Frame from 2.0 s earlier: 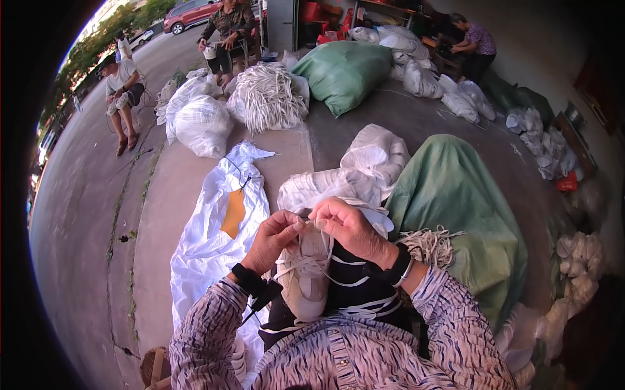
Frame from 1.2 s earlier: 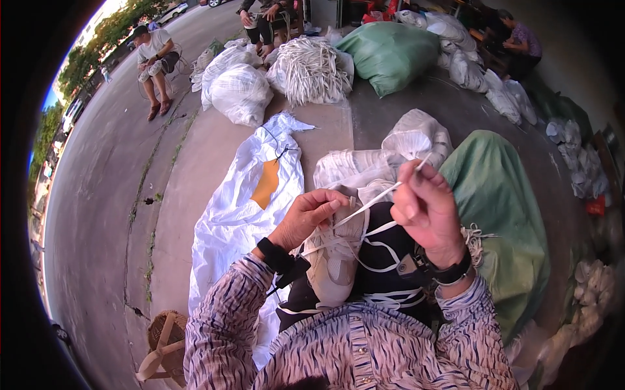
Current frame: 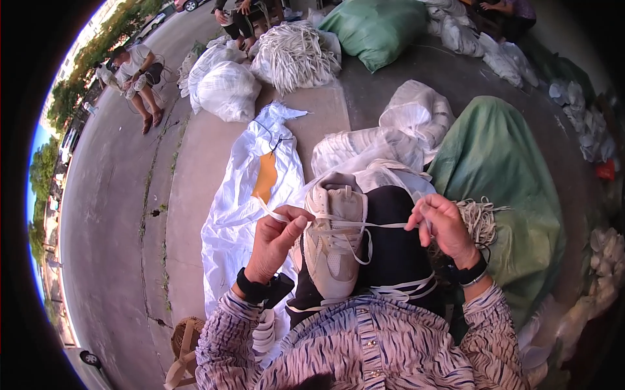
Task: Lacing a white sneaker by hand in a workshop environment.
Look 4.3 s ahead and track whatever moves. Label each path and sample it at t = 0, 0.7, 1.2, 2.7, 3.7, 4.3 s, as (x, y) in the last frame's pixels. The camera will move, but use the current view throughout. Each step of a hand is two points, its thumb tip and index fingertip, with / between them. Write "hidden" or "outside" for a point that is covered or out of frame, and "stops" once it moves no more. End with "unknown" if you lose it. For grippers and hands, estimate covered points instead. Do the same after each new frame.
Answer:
left hand: (298, 220)/(303, 218) (319, 215)/(318, 217) (325, 223)/(321, 218) (323, 226)/(320, 220) (316, 225)/(309, 228) (256, 187)/(257, 184)
right hand: (430, 207)/(424, 213) (376, 253)/(373, 254) (377, 257)/(371, 256) (400, 214)/(400, 218) (376, 257)/(367, 254) (380, 258)/(378, 265)

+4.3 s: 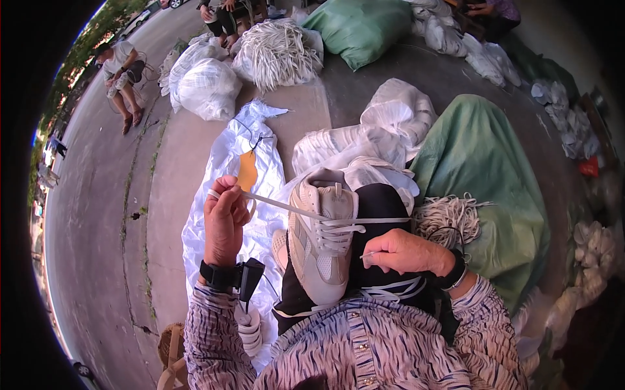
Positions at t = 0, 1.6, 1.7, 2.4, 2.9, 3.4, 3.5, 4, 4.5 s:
flat white shoelace: (330, 223) (336, 226) (333, 225) (330, 229) (336, 229) (335, 230) (334, 230) (338, 231) (340, 230)
left hand: (239, 185)/(240, 182) (328, 281)/(324, 269) (327, 293)/(324, 281) (128, 244)/(134, 243) (329, 228)/(323, 226) (316, 218)/(318, 216) (316, 220)/(317, 217) (324, 222)/(330, 217) (321, 223)/(329, 213)
right hand: (369, 256)/(366, 263) (529, 217)/(526, 213) (528, 221)/(525, 217) (508, 222)/(502, 227) (375, 235)/(362, 230) (367, 242)/(363, 244) (367, 242)/(362, 244) (368, 242)/(363, 242) (383, 232)/(378, 232)

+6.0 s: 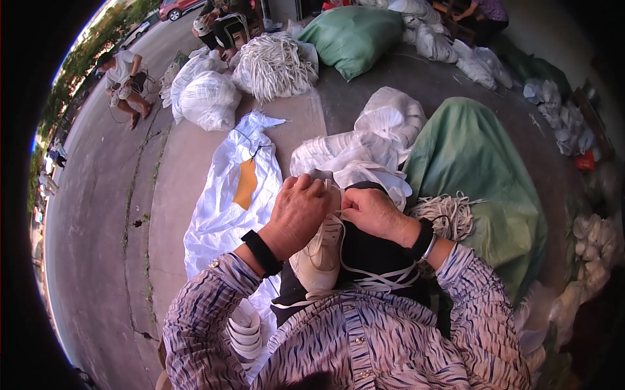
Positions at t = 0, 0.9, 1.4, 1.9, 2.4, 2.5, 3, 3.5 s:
flat white shoelace: (332, 223) (328, 225) (323, 223) (324, 212) (323, 215) (328, 217) (324, 220) (322, 221)
left hand: (316, 213)/(323, 206) (316, 211)/(324, 202) (307, 205)/(307, 192) (190, 160)/(193, 165) (273, 198)/(279, 181) (310, 208)/(321, 193) (314, 206)/(309, 205) (307, 195)/(302, 195)
right hand: (346, 211)/(349, 207) (334, 208)/(335, 211) (341, 221)/(353, 220) (434, 215)/(436, 216) (385, 207)/(386, 206) (352, 210)/(354, 207) (348, 217)/(342, 209) (355, 222)/(344, 214)

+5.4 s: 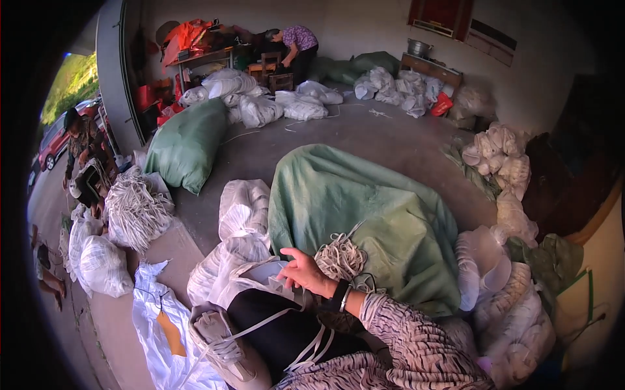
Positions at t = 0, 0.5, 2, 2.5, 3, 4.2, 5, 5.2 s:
white sneaker: (227, 349) (227, 349) (228, 355) (230, 358) (236, 362) (229, 353) stops
flat white shoelace: (227, 343) (226, 344) (226, 346) (228, 348) (235, 351) (213, 342) (224, 339) (223, 339)
left hand: outside (180, 359)/(182, 353) (209, 346)/(211, 351) (206, 354)/(202, 339) (220, 342)/(213, 331) (148, 333)/(160, 333) (155, 345)/(165, 345) (203, 343)/(200, 347)
right hand: (285, 268)/(280, 259) (236, 321)/(235, 318) (240, 329)/(236, 327) (238, 329)/(236, 327) (239, 337)/(239, 335) (289, 206)/(282, 211) (274, 276)/(273, 276) (241, 304)/(240, 303)

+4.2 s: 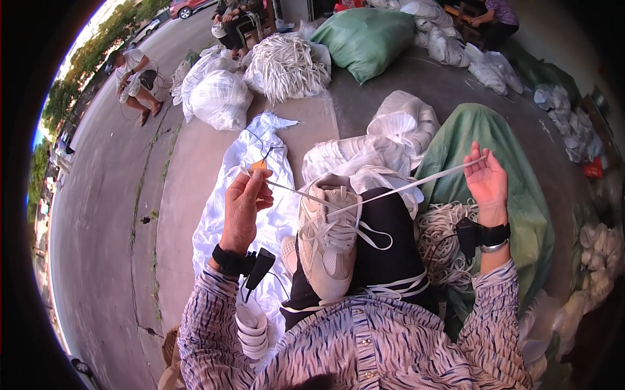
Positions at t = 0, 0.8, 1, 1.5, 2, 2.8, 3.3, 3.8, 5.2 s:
left hand: (260, 169)/(273, 175) (255, 185)/(264, 191) (315, 212)/(306, 213) (241, 207)/(249, 219) (250, 208)/(258, 230) (276, 218)/(281, 218) (302, 227)/(293, 222) (281, 210)/(283, 210) (290, 211)/(296, 210)
right hand: (486, 148)/(480, 148) (422, 197)/(420, 196) (383, 200)/(382, 198) (360, 215)/(363, 215) (354, 215)/(357, 216) (409, 188)/(407, 193) (420, 192)/(420, 194) (358, 240)/(358, 234) (359, 215)/(357, 216)

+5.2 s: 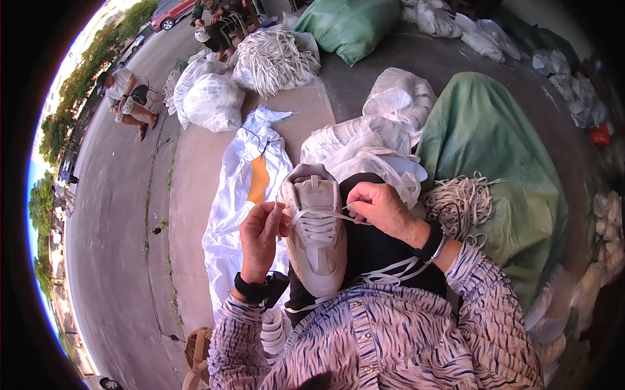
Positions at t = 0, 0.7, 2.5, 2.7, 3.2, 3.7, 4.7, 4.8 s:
flat white shoelace: (317, 217) (316, 219) (332, 220) (329, 218) (323, 217) (323, 206) (324, 210) (326, 211)
left hand: (278, 208)/(285, 205) (287, 213)/(293, 225) (293, 214)/(297, 207) (292, 214)/(295, 206) (297, 221)/(290, 210) (330, 170)/(344, 179) (207, 181)/(224, 178) (264, 188)/(271, 193)
right hand: (352, 203)/(350, 204) (345, 206)/(343, 204) (331, 140)/(328, 148) (307, 188)/(302, 179) (367, 101)/(366, 107) (378, 83)/(368, 86) (362, 184)/(354, 180) (358, 194)/(355, 191)

